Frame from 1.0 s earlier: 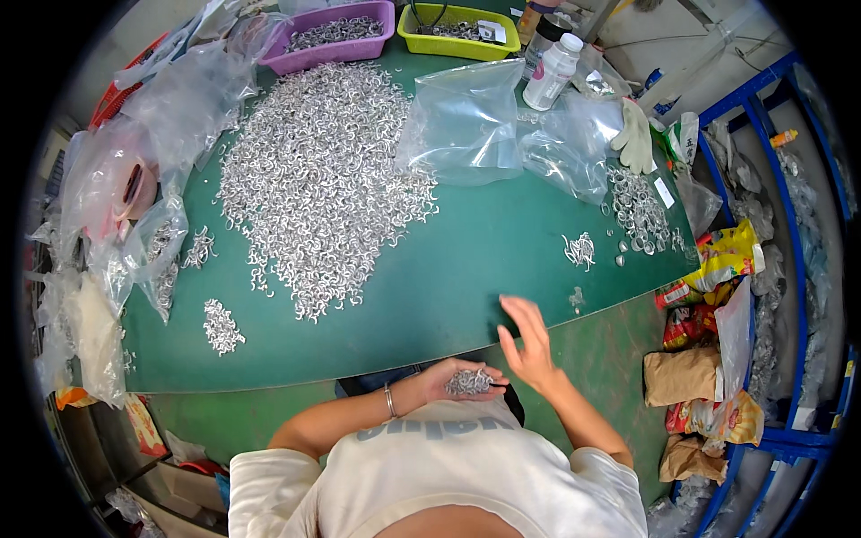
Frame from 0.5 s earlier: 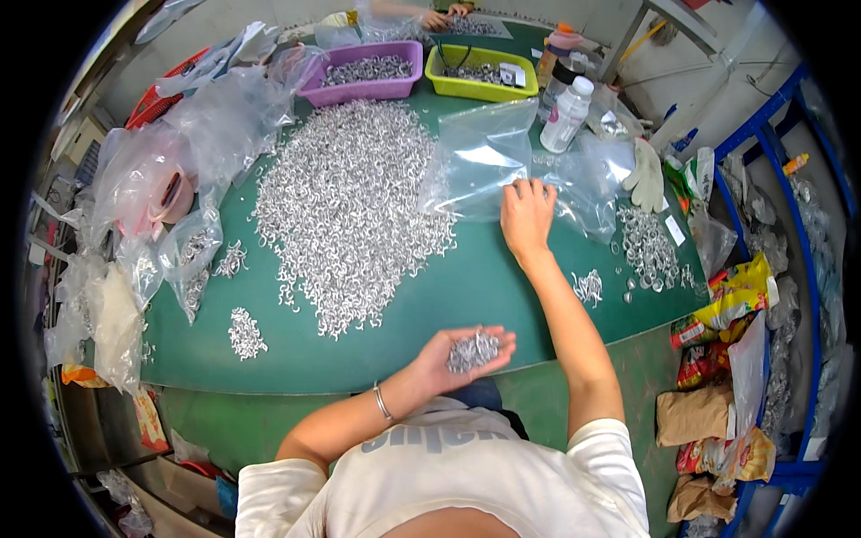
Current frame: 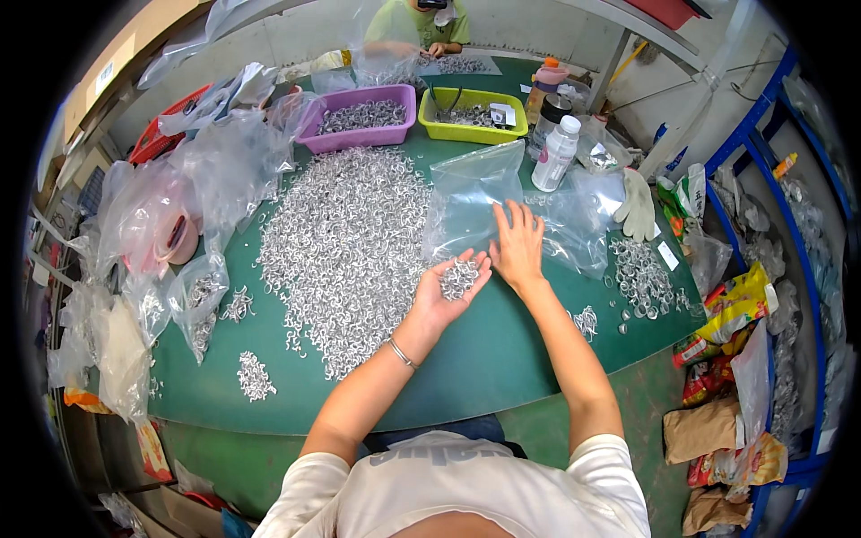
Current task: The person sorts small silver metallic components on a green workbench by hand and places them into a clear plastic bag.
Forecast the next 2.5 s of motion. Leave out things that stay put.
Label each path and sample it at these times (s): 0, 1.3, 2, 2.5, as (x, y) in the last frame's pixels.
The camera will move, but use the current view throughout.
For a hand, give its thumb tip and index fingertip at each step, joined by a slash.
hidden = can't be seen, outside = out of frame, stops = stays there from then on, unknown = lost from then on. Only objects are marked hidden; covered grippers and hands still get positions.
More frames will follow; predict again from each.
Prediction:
handful of small silver components: (459, 278) (465, 220) (459, 210) (459, 210)
clear plastic bag: (474, 200) (477, 219) (468, 215) (468, 215)
left hand: (456, 260)/(470, 250) (451, 213)/(457, 206) (441, 253)/(456, 248) outside
right hand: (493, 246)/(497, 204) (504, 232)/(506, 217) (534, 109)/(533, 93) unknown

